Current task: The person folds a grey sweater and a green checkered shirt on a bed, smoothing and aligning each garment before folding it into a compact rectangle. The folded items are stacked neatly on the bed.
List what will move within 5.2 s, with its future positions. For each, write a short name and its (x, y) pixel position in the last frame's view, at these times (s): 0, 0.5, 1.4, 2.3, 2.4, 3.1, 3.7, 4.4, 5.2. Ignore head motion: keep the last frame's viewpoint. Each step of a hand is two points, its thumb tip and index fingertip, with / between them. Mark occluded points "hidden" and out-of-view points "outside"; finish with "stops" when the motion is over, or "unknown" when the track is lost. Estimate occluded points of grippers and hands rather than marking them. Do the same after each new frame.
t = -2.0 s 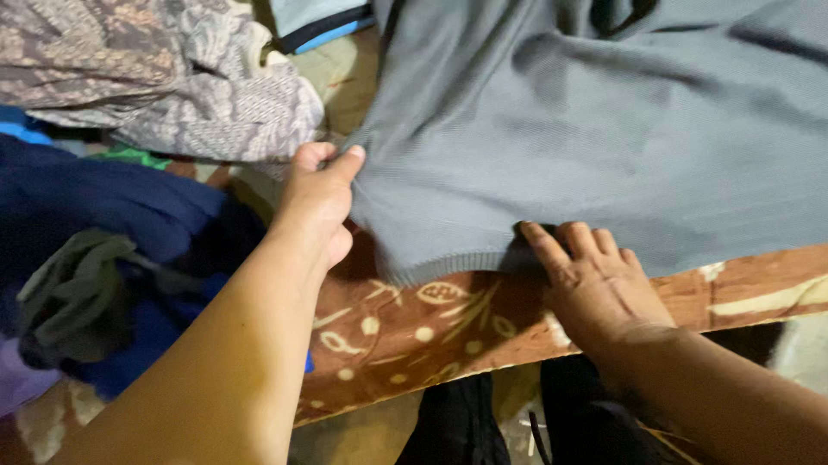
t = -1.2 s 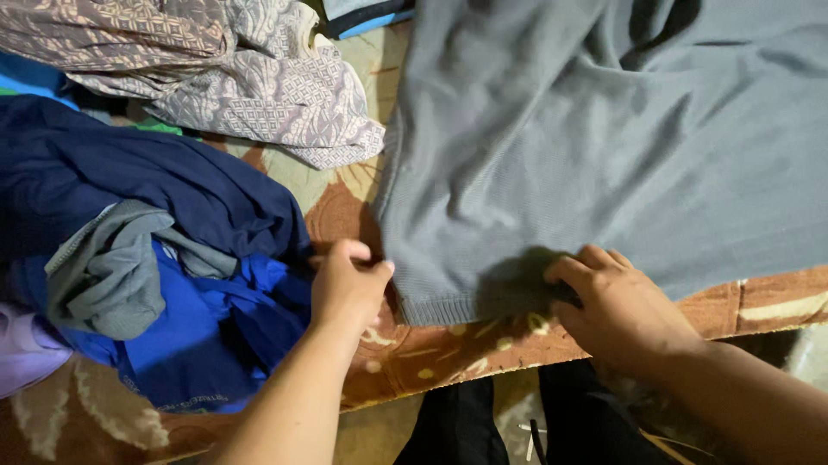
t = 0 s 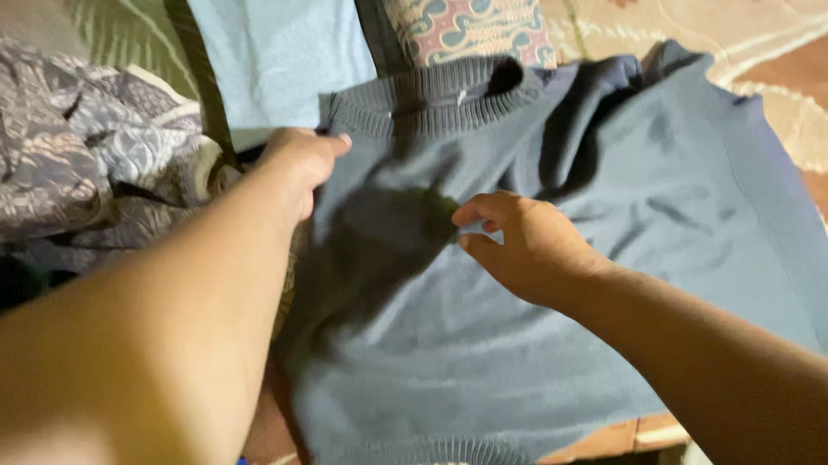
grey sweater vest: (556, 310) (548, 231) (543, 153) (614, 220) (609, 217) (610, 182) (578, 227) (715, 165) (526, 276)
left hand: (347, 134)/(348, 142) (320, 115)/(318, 126) (332, 78)/(306, 53) (619, 50)/(613, 58) (608, 48)/(602, 58) outside (598, 55)/(566, 6) (560, 52)/(559, 13) outside/(642, 430)
right hand: (470, 246)/(464, 221) (503, 123)/(486, 93) (534, 6)/outside (679, 82)/(684, 73) (714, 60)/(717, 65) outside (764, 132)/(750, 130) (765, 234)/(748, 235) (778, 356)/(774, 348)

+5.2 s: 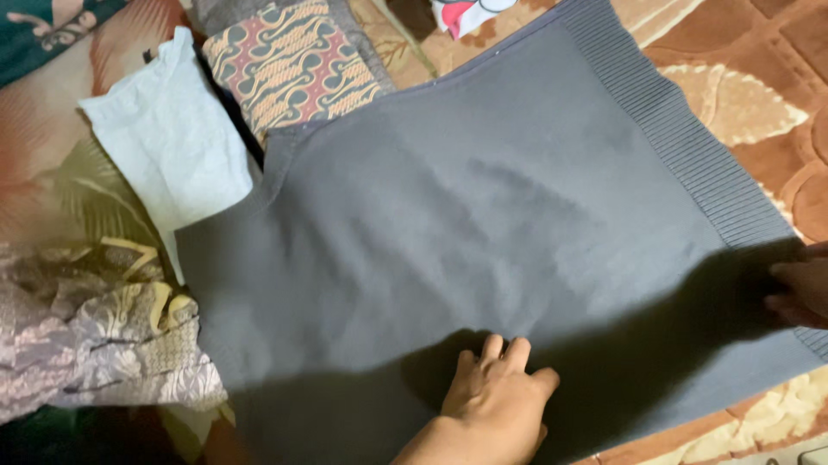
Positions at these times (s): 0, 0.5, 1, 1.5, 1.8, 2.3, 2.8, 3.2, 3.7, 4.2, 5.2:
grey sweater vest: (485, 258) (475, 274) (476, 263) (503, 256) (499, 243) (486, 208) (501, 217) (508, 198) (523, 207) (478, 263) (415, 339)
left hand: (534, 430)/(546, 394) outside/(559, 456) outside/(553, 456) outside/(514, 440) (486, 455)/(478, 431) (459, 347)/(441, 326) (528, 308)/(513, 295) (524, 256)/(519, 257) (523, 272)/(503, 266) (437, 349)/(424, 334) outside
right hand: (762, 255)/(761, 246) (758, 290)/(763, 275) (767, 358)/(772, 318) outside outside (766, 146)/(747, 122) (762, 129)/(765, 133) (777, 110)/(771, 127) (799, 149)/(814, 114) (625, 339)/(590, 291) (421, 380)/(424, 366)

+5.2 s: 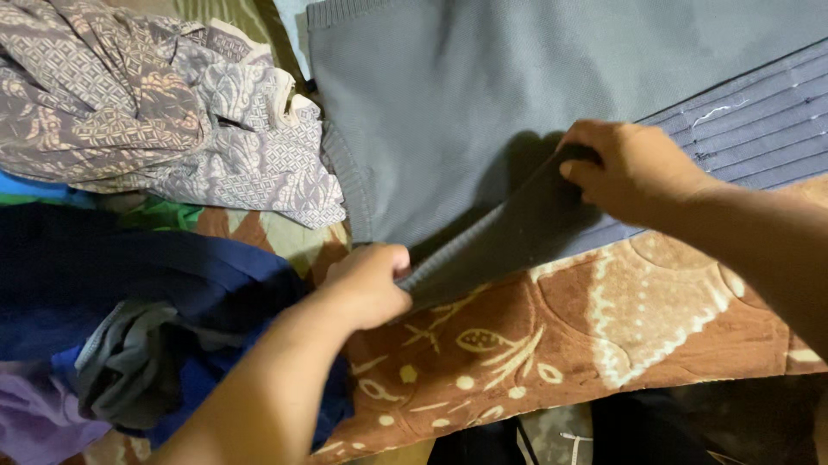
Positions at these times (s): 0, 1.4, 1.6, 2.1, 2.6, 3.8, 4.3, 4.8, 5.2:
grey sweater vest: (582, 103) (572, 104) (568, 91) (580, 73) (631, 63) (604, 115) (667, 108) (697, 103) (706, 97)
left hand: (396, 299)/(399, 275) (356, 241)/(340, 237) (349, 240)/(336, 237) (354, 241)/(332, 234) (363, 51)/(331, 22) (346, 216)/(344, 197) (419, 202)/(429, 192) (719, 183)/(727, 180) (762, 195)/(814, 178)
right hand: (570, 168)/(569, 161) (604, 155)/(591, 140) (627, 101)/(613, 77) (653, 79)/(652, 57) outside (701, 130)/(698, 110) (734, 153)/(723, 130) outside outside

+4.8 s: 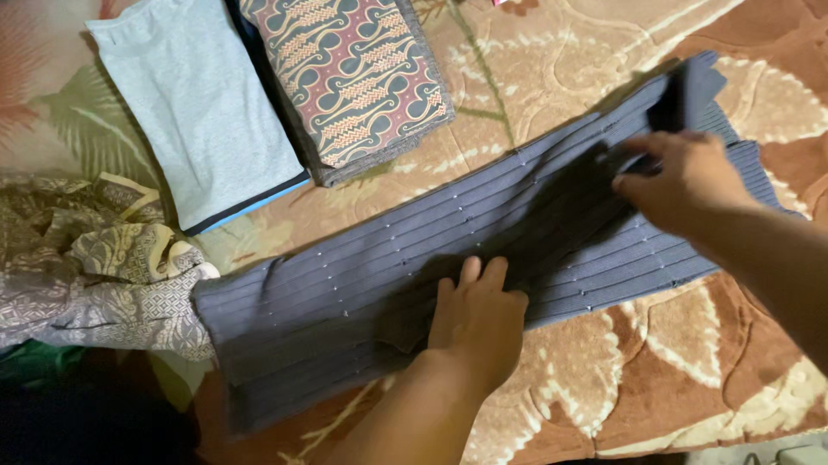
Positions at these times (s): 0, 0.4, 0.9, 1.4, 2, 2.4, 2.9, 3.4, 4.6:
grey sweater vest: (498, 245) (502, 243) (511, 236) (513, 249) (524, 258) (509, 255) (474, 253) (436, 264) (355, 281)
left hand: (504, 322)/(516, 315) (527, 336)/(571, 316) (552, 317)/(565, 274) (571, 331)/(574, 310) (462, 319)/(470, 297) (405, 357)/(406, 335) (281, 328)/(254, 339) (252, 337)/(240, 338) (207, 286)/(209, 292)
right hand: (621, 187)/(623, 155) (692, 159)/(686, 159) (759, 184)/(741, 187) (786, 231)/(766, 226) (695, 259)/(678, 260) (619, 287)/(613, 285) (453, 336)/(455, 300) (392, 354)/(391, 321) (270, 394)/(248, 356)

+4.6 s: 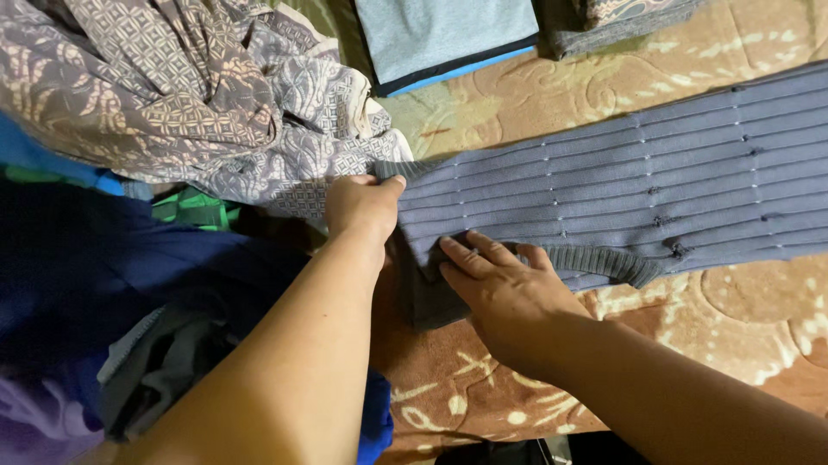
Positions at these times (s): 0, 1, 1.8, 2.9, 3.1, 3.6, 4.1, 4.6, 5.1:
grey sweater vest: (627, 194) (622, 199) outside outside outside outside outside outside outside
left hand: (403, 178)/(393, 189) (420, 236)/(417, 239) outside outside outside outside outside outside outside
right hand: (483, 313)/(447, 267) (434, 326)/(427, 317) outside outside outside outside outside outside outside

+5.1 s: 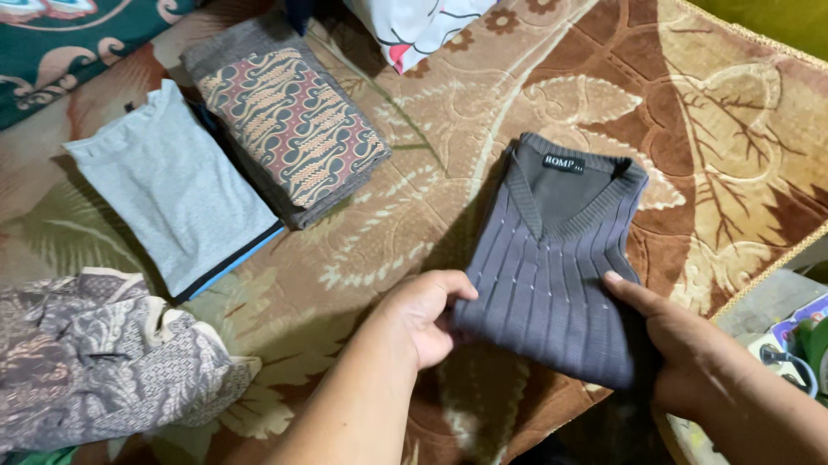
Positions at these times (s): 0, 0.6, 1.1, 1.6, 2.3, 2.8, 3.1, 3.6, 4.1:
grey sweater vest: (556, 258) (490, 318) (184, 290) outside (78, 207) (80, 218) (83, 215) (108, 215) (59, 203)
left hand: (472, 294)/(481, 285) (404, 305)/(439, 303) (68, 312)/(116, 283) outside (91, 265)/(102, 260) (128, 290)/(134, 287) (123, 285)/(131, 282) (134, 256)/(133, 255) (133, 303)/(130, 304)
right hand: (606, 288)/(585, 301) (570, 274)/(546, 285) (305, 210)/(310, 224) outside/(24, 83) (204, 188)/(193, 184) (188, 217)/(202, 205) (191, 205)/(194, 197) (174, 201)/(183, 198) (214, 228)/(218, 190)

